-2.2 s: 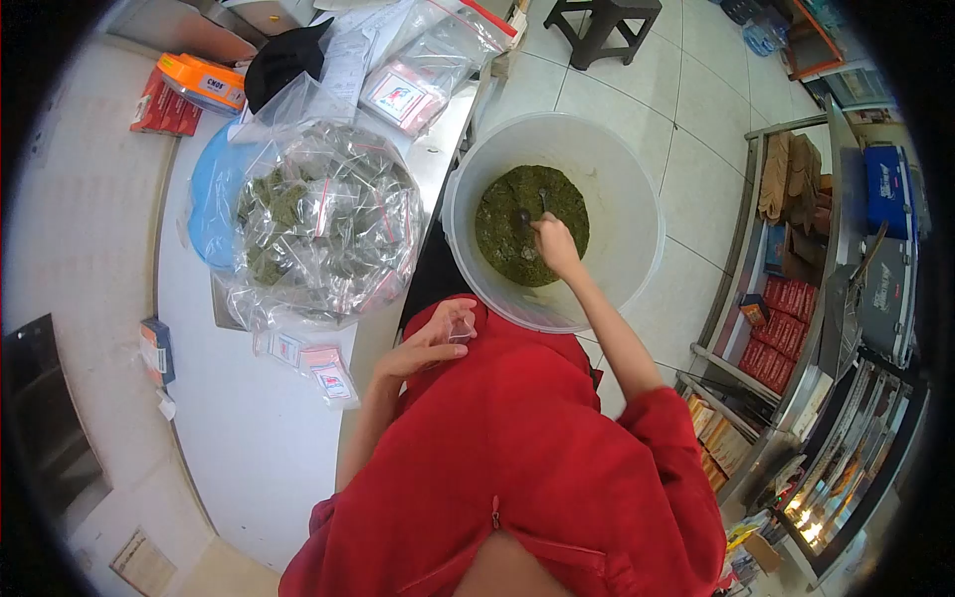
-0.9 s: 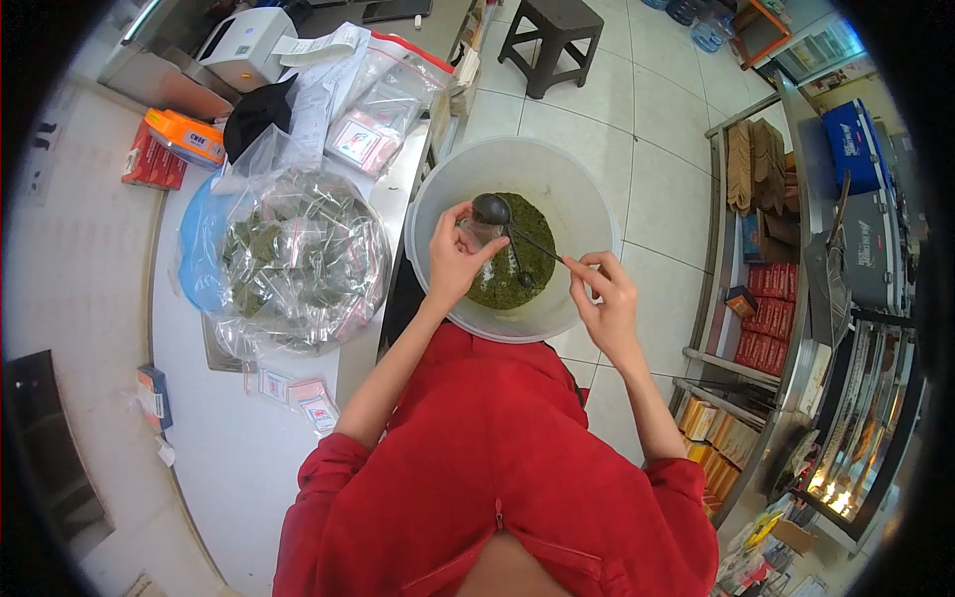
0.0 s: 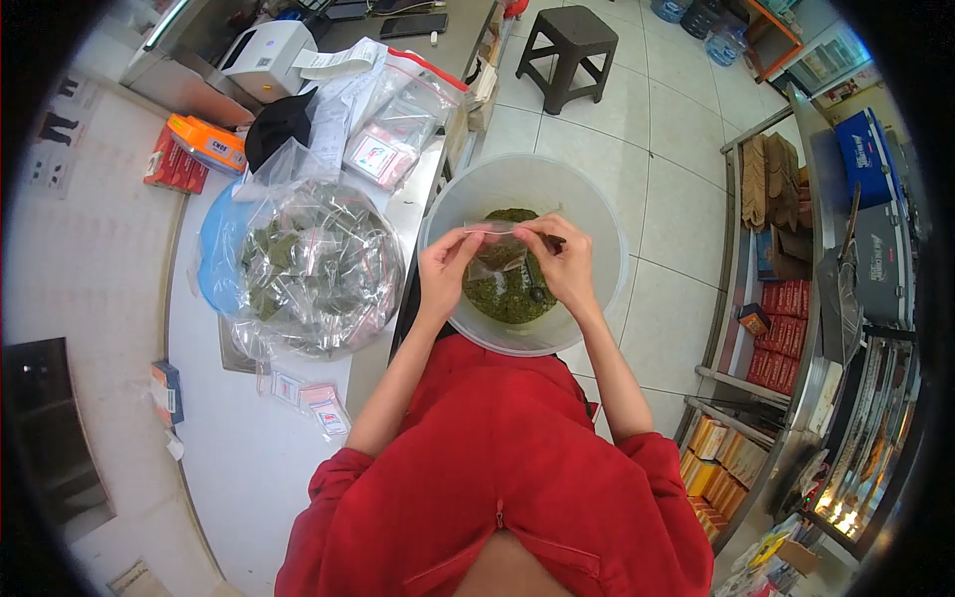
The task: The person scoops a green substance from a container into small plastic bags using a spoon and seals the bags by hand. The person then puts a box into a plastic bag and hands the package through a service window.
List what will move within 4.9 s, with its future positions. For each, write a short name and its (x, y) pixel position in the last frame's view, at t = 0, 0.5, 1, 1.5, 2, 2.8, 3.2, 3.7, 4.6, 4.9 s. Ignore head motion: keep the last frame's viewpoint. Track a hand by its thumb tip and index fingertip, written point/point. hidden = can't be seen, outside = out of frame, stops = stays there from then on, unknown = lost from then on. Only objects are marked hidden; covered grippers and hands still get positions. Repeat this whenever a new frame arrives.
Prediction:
black long-handled spoon: (552, 243) (524, 266) (521, 264) (511, 328) (435, 339) (461, 345) (462, 358) (463, 338) (481, 307) (479, 304)
small clear zip bag: (498, 249) (476, 277) (403, 282) hidden hidden hidden hidden hidden hidden hidden
labelled pack of zip bags: (325, 410) (325, 410) (325, 410) (325, 410) (329, 385) (404, 328) (413, 335) (407, 337) (351, 392) (338, 401)
bunch of empty clear zip bags: hidden hidden hidden hidden hidden hidden hidden (422, 325) (423, 301) (413, 314)
left hand: (479, 238)/(488, 227) (475, 263)/(473, 256) (378, 276)/(377, 269) (288, 379)/(261, 383) (348, 388)/(304, 390) (411, 346)/(367, 314) (416, 349)/(375, 321) (416, 353)/(371, 324) (355, 399)/(305, 388) (412, 337)/(373, 295)
right hand: (525, 233)/(521, 225) (496, 260)/(496, 254) (475, 272)/(475, 270) (487, 326)/(490, 330) (399, 348)/(392, 338) (422, 350)/(409, 332) (426, 341)/(418, 329) (429, 327)/(427, 310) (435, 291)/(443, 290) (406, 325)/(410, 303)

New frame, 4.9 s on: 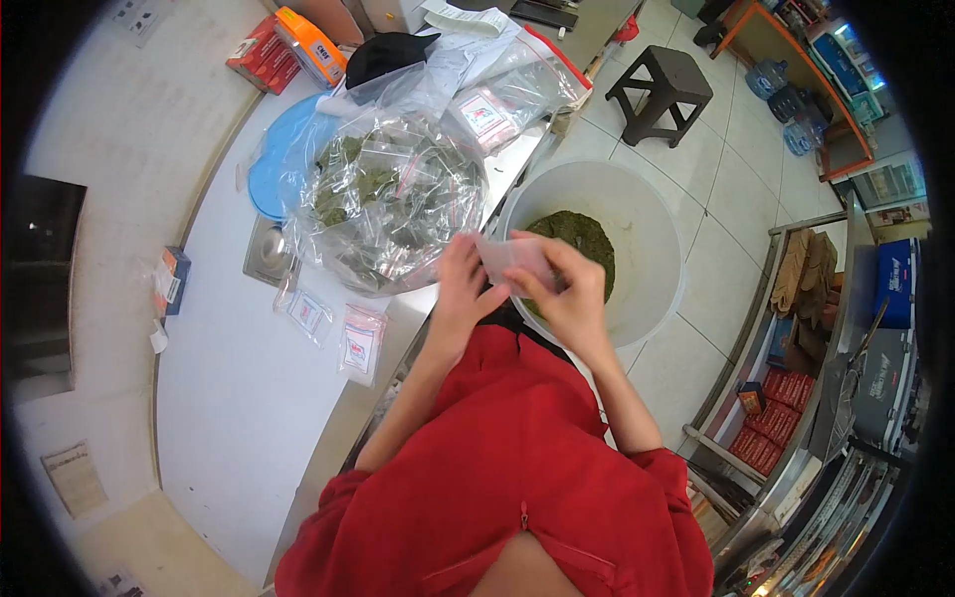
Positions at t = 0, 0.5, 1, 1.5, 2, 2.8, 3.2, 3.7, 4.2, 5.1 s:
black long-handled spoon: (579, 275) (577, 270) (619, 280) (606, 285) (571, 283) (604, 320) (586, 335) (573, 295) (544, 262) (550, 304)
bunch of empty clear zip bags: (515, 263) (522, 266) (459, 251) (487, 266) (515, 268) (484, 265) (493, 219) (484, 306) (464, 315) (457, 280)
small clear zip bag: hidden hidden (567, 230) (535, 229) (527, 247) (542, 257) (522, 278) (500, 323) (485, 319) (480, 285)
left hand: (504, 286)/(468, 235) (530, 260)/(539, 246) (498, 244)/(495, 243) (521, 255)/(523, 247) (540, 261)/(528, 254) (504, 211)/(513, 234) (528, 240)/(521, 249) (494, 345)/(515, 324) (481, 349)/(496, 309) (480, 317)/(488, 264)
right hand: (513, 268)/(524, 249) (549, 262)/(566, 236) (592, 244)/(606, 221) (561, 266)/(561, 249) (546, 268)/(549, 250) (578, 274)/(585, 255) (563, 317)/(554, 293) (575, 323)/(565, 302) (552, 273)/(552, 271) (555, 304)/(548, 302)

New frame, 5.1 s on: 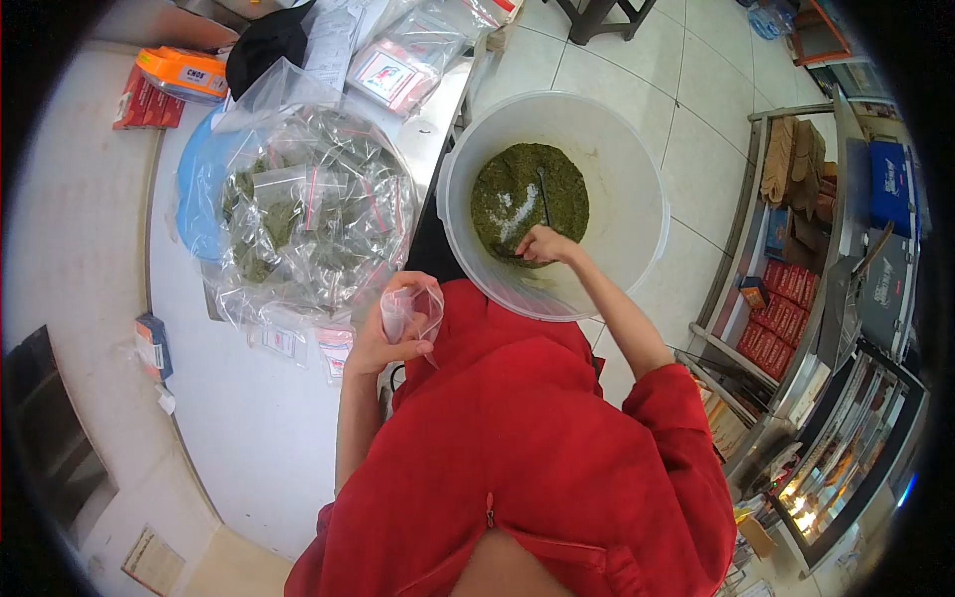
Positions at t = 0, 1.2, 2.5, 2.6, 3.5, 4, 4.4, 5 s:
black long-handled spoon: (521, 257) (503, 226) (602, 231) (599, 231) (570, 256) (543, 251) (541, 251) (413, 91)
bunch of empty clear zip bags: (395, 315) (388, 301) (496, 215) (490, 218) (453, 248) (430, 286) (200, 299) (214, 323)
small clear zip bag: (422, 312) (414, 291) (521, 205) (517, 206) (508, 254) (475, 287) (236, 274) hidden
left hand: (432, 350)/(427, 282) (434, 309)/(403, 267) (541, 225)/(509, 182) (530, 218)/(502, 180) (482, 240)/(482, 238) (462, 282)/(461, 275) (225, 269)/(209, 260) (236, 327)/(208, 319)
right hand: (526, 257)/(518, 254) (508, 231)/(513, 226) (628, 292)/(634, 274) (621, 289)/(626, 267) (526, 248)/(526, 243) (495, 277)/(494, 268) (514, 248)/(519, 252) (356, 137)/(340, 129)

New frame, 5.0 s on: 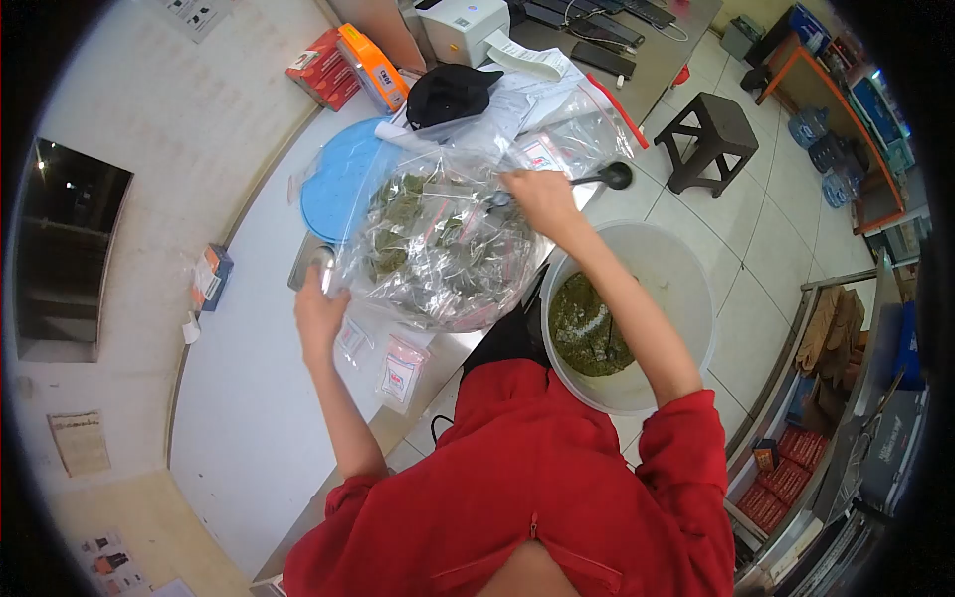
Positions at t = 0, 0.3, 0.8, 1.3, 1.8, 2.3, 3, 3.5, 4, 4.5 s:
black long-handled spoon: (575, 182) (562, 184) (603, 230) (616, 353) (642, 353) (646, 341) (632, 385) (616, 378) (639, 307) (592, 329)
bunch of empty clear zip bags: (325, 276) (357, 250) (385, 207) (535, 299) (551, 327) (580, 323) (522, 259) (525, 377) (513, 377) (510, 353)
small clear zip bag: hidden hidden hidden (569, 314) (595, 297) (610, 299) (584, 333) (538, 401) (530, 389) (533, 365)
left hand: (343, 291)/(321, 270) (373, 254)/(369, 224) (409, 213)/(408, 173) (562, 298)/(560, 288) (582, 325)/(583, 319) (593, 321)/(583, 316) (551, 275)/(541, 260) (530, 415)/(554, 398) (514, 410)/(543, 386) (523, 391)/(545, 352)
right hand: (522, 196)/(513, 185) (511, 205)/(505, 202) (539, 225)/(536, 195) (589, 322)/(593, 306) (597, 330)/(610, 315) (624, 308)/(628, 299) (614, 370)/(611, 345) (615, 393)/(610, 375) (629, 316)/(633, 313) (594, 336)/(593, 331)

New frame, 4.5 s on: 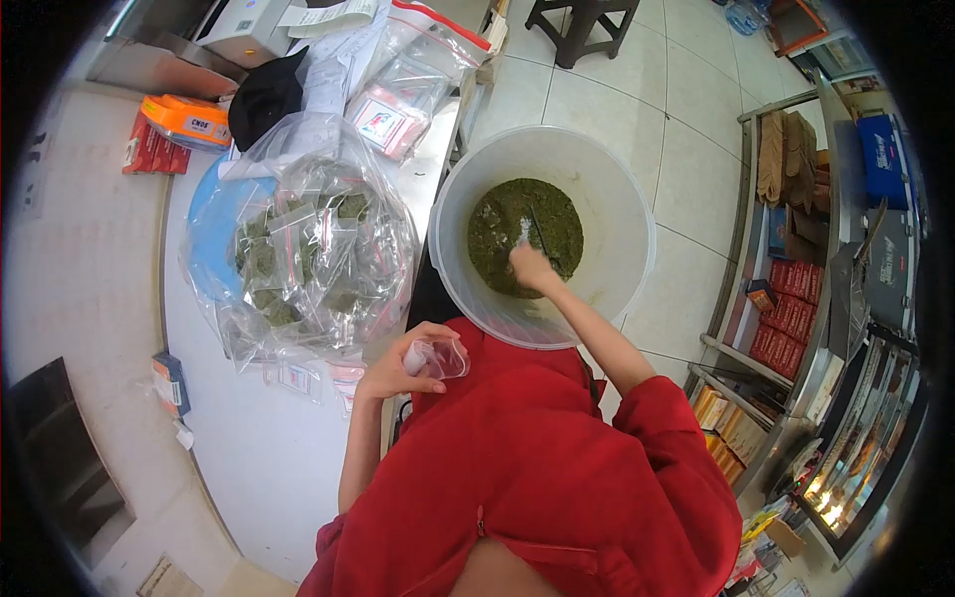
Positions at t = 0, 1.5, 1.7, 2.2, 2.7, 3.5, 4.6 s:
black long-handled spoon: (518, 260) (565, 250) (583, 249) (576, 299) (583, 259) (555, 290) (532, 323)
bunch of empty clear zip bags: (416, 358) (474, 258) (495, 239) (487, 242) (460, 259) (463, 310) (425, 299)
small clear zip bag: (446, 358) (498, 250) (517, 232) (511, 226) (526, 258) (503, 312) hidden
left hand: (446, 391)/(454, 336) (513, 266)/(480, 234) (531, 246)/(498, 215) (523, 240)/(495, 204) (493, 240)/(501, 235) (490, 305)/(488, 299) (458, 289)/(465, 262)
right hand: (522, 267)/(520, 260) (597, 275)/(580, 261) (615, 289)/(604, 264) (590, 303)/(581, 281) (554, 242)/(552, 236) (516, 304)/(520, 301) (485, 318)/(483, 285)

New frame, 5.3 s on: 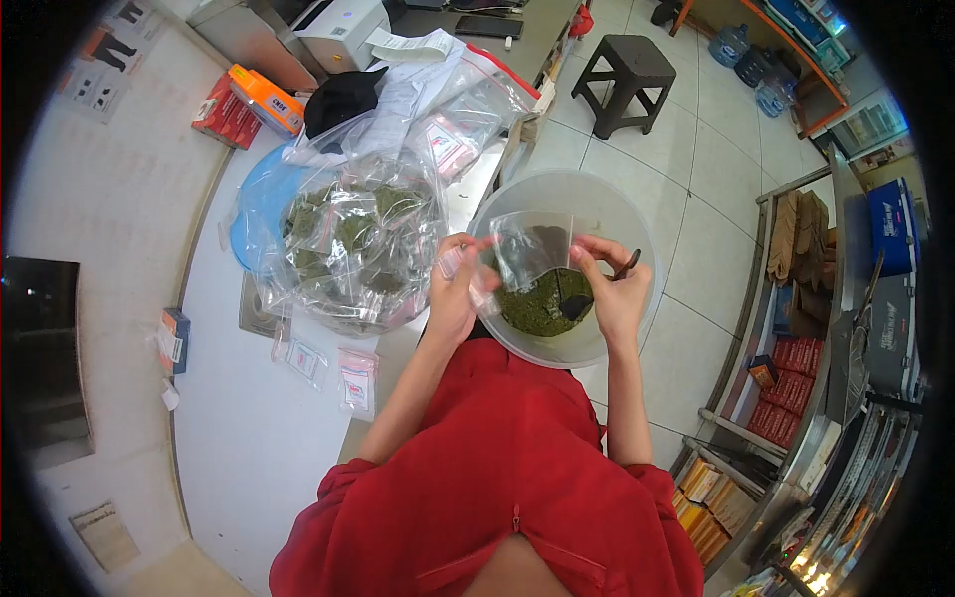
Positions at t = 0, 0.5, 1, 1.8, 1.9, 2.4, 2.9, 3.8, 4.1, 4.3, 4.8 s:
black long-handled spoon: (603, 285) (585, 290) (551, 281) (561, 279) (583, 275) (567, 321) (573, 317) (519, 293) (545, 294) (567, 271) (604, 253)
bunch of empty clear zip bags: (461, 270) (489, 279) (500, 260) (500, 267) (492, 275) (483, 301) (467, 354) (433, 344) (429, 295) (483, 268) (528, 248)
small clear zip bag: (531, 248) (548, 231) (504, 229) (517, 221) (545, 214) (508, 321) (488, 358) (458, 341) (454, 297) (504, 265) (547, 239)
left hand: (468, 243)/(471, 238) (525, 268)/(525, 266) (517, 248)/(508, 246) (519, 247)/(508, 252) (520, 262)/(515, 263) (504, 321)/(514, 282) (489, 378)/(497, 368) (453, 372)/(467, 335) (464, 323)/(456, 276) (515, 284)/(497, 246) (557, 253)/(538, 224)
right hand: (576, 251)/(580, 240) (539, 272)/(543, 257) (529, 250)/(532, 236) (534, 248)/(544, 227) (552, 247)/(561, 228) (537, 346)/(514, 313) (579, 316)/(578, 317) (526, 295)/(524, 293) (571, 300)/(559, 300) (594, 292)/(582, 286) (621, 303)/(623, 276)

